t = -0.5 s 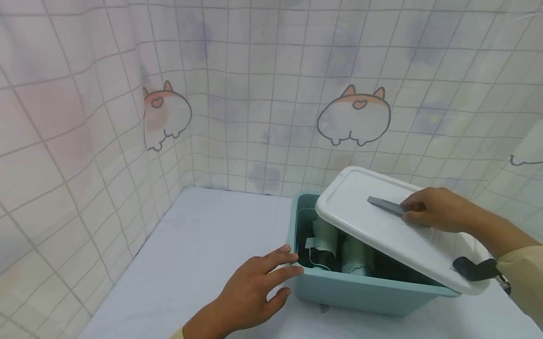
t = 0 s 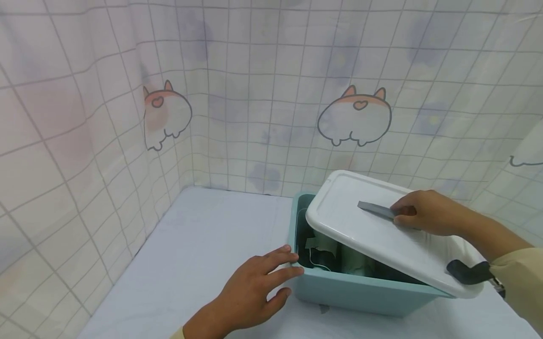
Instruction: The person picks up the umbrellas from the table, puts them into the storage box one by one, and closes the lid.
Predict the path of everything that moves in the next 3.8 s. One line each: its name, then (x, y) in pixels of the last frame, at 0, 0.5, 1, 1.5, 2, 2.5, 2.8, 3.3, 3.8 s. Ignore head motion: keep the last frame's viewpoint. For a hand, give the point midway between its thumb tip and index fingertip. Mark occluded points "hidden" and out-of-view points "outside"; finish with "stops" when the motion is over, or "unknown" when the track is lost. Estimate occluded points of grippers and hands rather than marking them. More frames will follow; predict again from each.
white storage box lid with gray handle: (391, 229) (387, 233) (381, 237) (379, 238) (376, 239) (374, 239) stops
right hand: (386, 215) (380, 219) (376, 222) (373, 223) (370, 225) (365, 227) (365, 228) (367, 225) unknown

